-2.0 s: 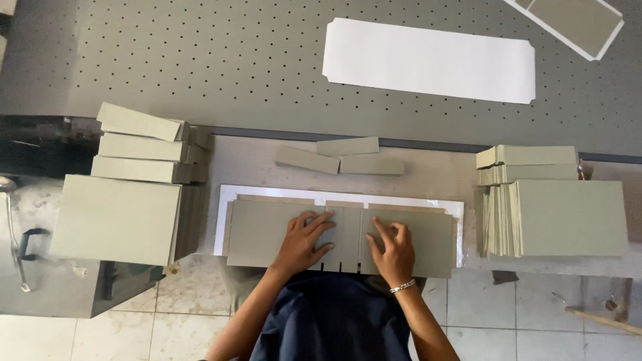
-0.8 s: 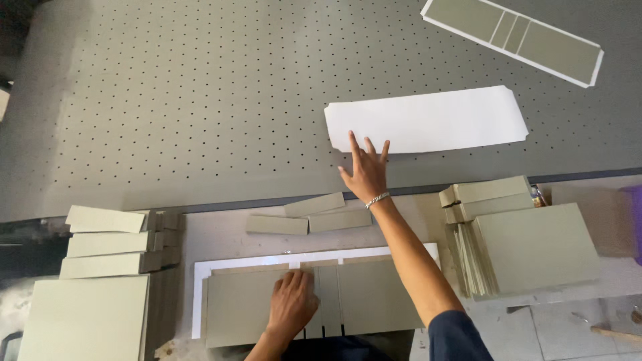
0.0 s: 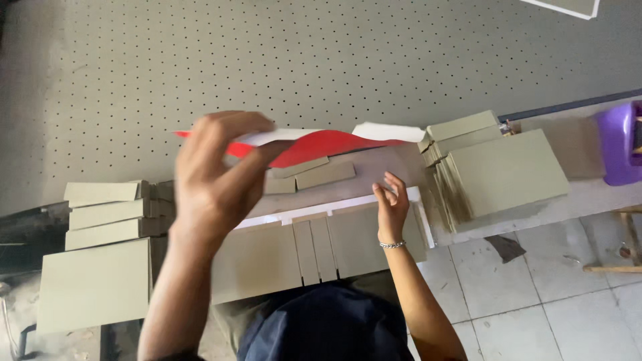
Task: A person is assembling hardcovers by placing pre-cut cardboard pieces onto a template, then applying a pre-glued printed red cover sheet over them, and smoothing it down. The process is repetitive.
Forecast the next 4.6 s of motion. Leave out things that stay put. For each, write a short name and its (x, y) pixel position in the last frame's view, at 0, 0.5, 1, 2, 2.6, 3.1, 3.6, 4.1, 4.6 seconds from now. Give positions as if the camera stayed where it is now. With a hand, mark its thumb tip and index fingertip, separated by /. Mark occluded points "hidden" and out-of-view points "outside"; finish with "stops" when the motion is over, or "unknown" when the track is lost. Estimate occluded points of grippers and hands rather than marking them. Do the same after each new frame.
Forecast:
red cover sheet with white back: hidden (268, 234) (318, 252) (326, 246) (310, 250) (299, 256) (297, 256) (289, 244) (297, 248)
left hand: (257, 135)/(276, 150) (19, 214)/(45, 204) (183, 257)/(184, 240) (192, 259)/(194, 242) (201, 264)/(204, 246) (207, 256)/(211, 241) (206, 253)/(214, 241) (211, 252)/(209, 235) (236, 246)/(219, 233)
right hand: (377, 186)/(386, 175) (410, 196)/(424, 186) (421, 234)/(414, 206) (423, 231)/(415, 203) (415, 229)/(413, 206) (420, 227)/(415, 201) (417, 227)/(412, 204) (235, 268)/(225, 246) (376, 214)/(389, 190)

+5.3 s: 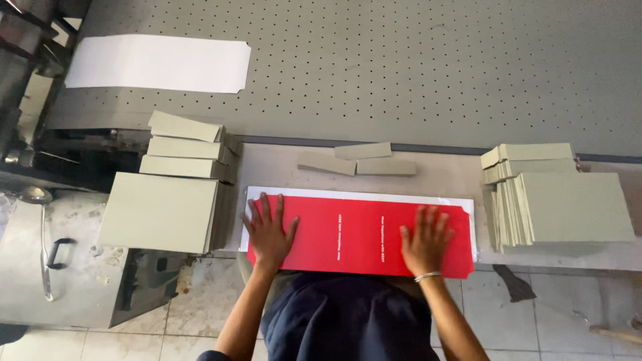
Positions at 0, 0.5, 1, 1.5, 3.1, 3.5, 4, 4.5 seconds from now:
red cover sheet with white back: (359, 237) (359, 235) (373, 201) (469, 91) (629, 81) (629, 81) (629, 81) hidden
large grey cardboard panel: hidden hidden hidden (394, 108) (580, 96) (580, 96) (580, 96) hidden
large grey cardboard panel: hidden hidden hidden (538, 69) outside outside outside hidden
narrow cardboard spine strip: hidden hidden hidden (456, 95) (623, 83) (623, 83) (623, 83) hidden
narrow cardboard spine strip: hidden hidden hidden (475, 90) (633, 79) (633, 79) (633, 79) hidden
large grey cardboard panel: (577, 209) (577, 209) (577, 209) (577, 209) (554, 229) (442, 252) (428, 240) (433, 238)
large grey cardboard panel: (157, 212) (157, 212) (157, 212) (157, 212) (157, 212) (157, 212) (157, 212) (172, 210)
left hand: (298, 219)/(281, 195) (345, 266)/(360, 257) (255, 203)/(256, 198) (350, 94)/(344, 99) (307, 263)/(308, 261) (317, 274)/(320, 273) (291, 265)/(293, 258) (178, 253)/(187, 218)
right hand: (404, 229)/(421, 207) (381, 259)/(360, 248) (492, 220)/(485, 214) (601, 50)/(633, 42) (545, 256)/(534, 239) (426, 275)/(421, 267) (415, 266)/(404, 258) (405, 259)/(411, 236)

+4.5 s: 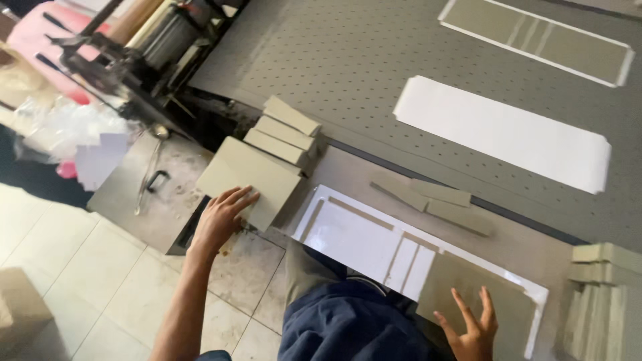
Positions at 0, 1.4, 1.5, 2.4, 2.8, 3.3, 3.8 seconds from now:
large grey cardboard panel: (249, 182) (345, 244) (347, 242) (351, 238) stops
narrow cardboard spine strip: (399, 193) (399, 193) (399, 193) (406, 182) (401, 262) stops
narrow cardboard spine strip: (459, 218) (459, 218) (459, 218) (449, 221) (419, 270) stops
left hand: (240, 219)/(258, 193) (346, 284)/(372, 276) (345, 278)/(372, 273) (382, 197)/(394, 179) (396, 294)/(407, 267) (398, 276)/(407, 257) (400, 270)/(408, 250)
right hand: (440, 314)/(455, 293) (441, 296)/(457, 280) (441, 295)/(457, 280) (447, 242)/(460, 227) (408, 289)/(420, 273) (409, 277)/(419, 267) (413, 276)/(428, 250)

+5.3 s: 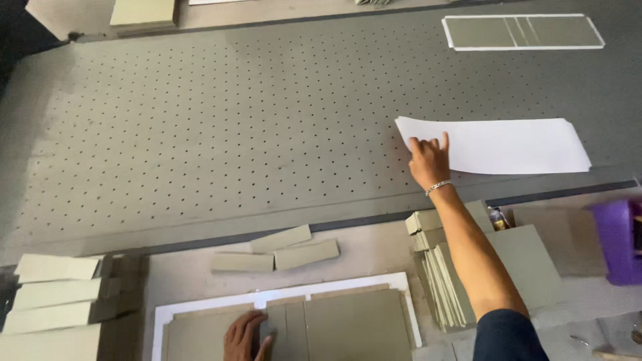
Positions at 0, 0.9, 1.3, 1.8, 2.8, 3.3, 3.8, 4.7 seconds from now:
red cover sheet with white back: (497, 145) outside outside outside outside outside outside outside
left hand: (270, 336)/(266, 317) (183, 334)/(211, 340) outside (123, 354)/(127, 330) (146, 350)/(159, 318) (175, 333)/(181, 311) (173, 329)/(181, 309) (176, 333)/(177, 312)
right hand: (420, 157)/(413, 146) (336, 281)/(349, 265) (365, 279)/(374, 284) (397, 314)/(398, 300) (398, 304)/(402, 289) (403, 303)/(408, 289) (404, 300)/(410, 289) (398, 307)/(405, 290)

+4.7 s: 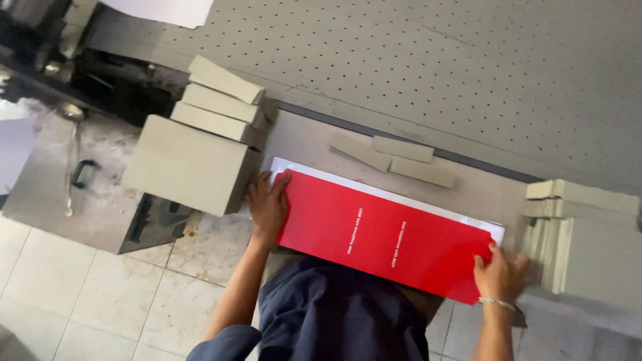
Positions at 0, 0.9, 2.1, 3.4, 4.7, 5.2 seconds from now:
red cover sheet with white back: (379, 237) (369, 226) (379, 232) (546, 114) outside outside
large grey cardboard panel: hidden hidden hidden (637, 119) outside outside
large grey cardboard panel: hidden hidden hidden (497, 105) outside outside
narrow cardboard spine strip: hidden hidden hidden (547, 114) outside outside
narrow cardboard spine strip: hidden hidden hidden (569, 115) outside outside
large grey cardboard panel: (607, 261) (607, 261) (607, 261) (607, 261) (607, 261) (628, 270)
left hand: (281, 192)/(288, 175) (437, 264)/(445, 235) (363, 276)/(381, 254) (430, 73)/(425, 75) (329, 234)/(324, 219) unknown
right hand: (477, 258)/(491, 248) (451, 228)/(478, 213) (382, 275)/(376, 251) outside (434, 259)/(439, 246) (554, 285)/(624, 279)

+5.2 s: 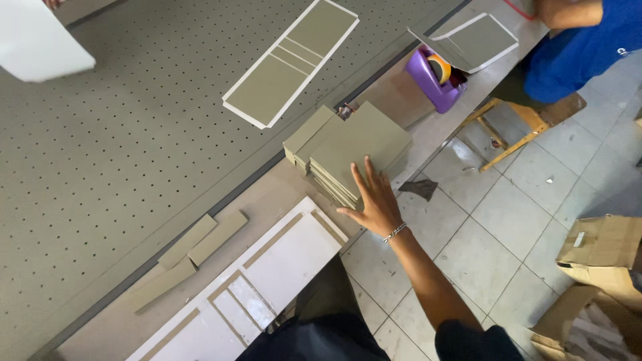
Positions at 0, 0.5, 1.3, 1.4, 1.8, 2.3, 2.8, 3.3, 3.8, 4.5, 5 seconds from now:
large grey cardboard panel: (359, 148) (333, 224) (288, 270) (286, 269) (286, 264) (287, 265) (283, 273) (285, 265) stops
large grey cardboard panel: outside outside outside outside outside outside outside outside stops
narrow cardboard spine strip: (164, 285) (164, 285) (164, 285) (164, 285) (164, 285) (164, 285) (164, 285) (164, 285) (164, 285) (152, 272) (227, 316)
narrow cardboard spine strip: (218, 237) (218, 237) (218, 237) (218, 237) (218, 237) (218, 237) (218, 237) (218, 237) (218, 237) (205, 242) (242, 301)
right hand: (341, 207)/(350, 165) (330, 254)/(315, 258) (295, 308)/(274, 309) (295, 304)/(273, 308) (295, 314)/(275, 303) (297, 310)/(277, 298) (290, 314)/(272, 305) (291, 313)/(275, 303) (241, 278)/(232, 265) (229, 251)/(218, 234) (250, 325)/(247, 302)

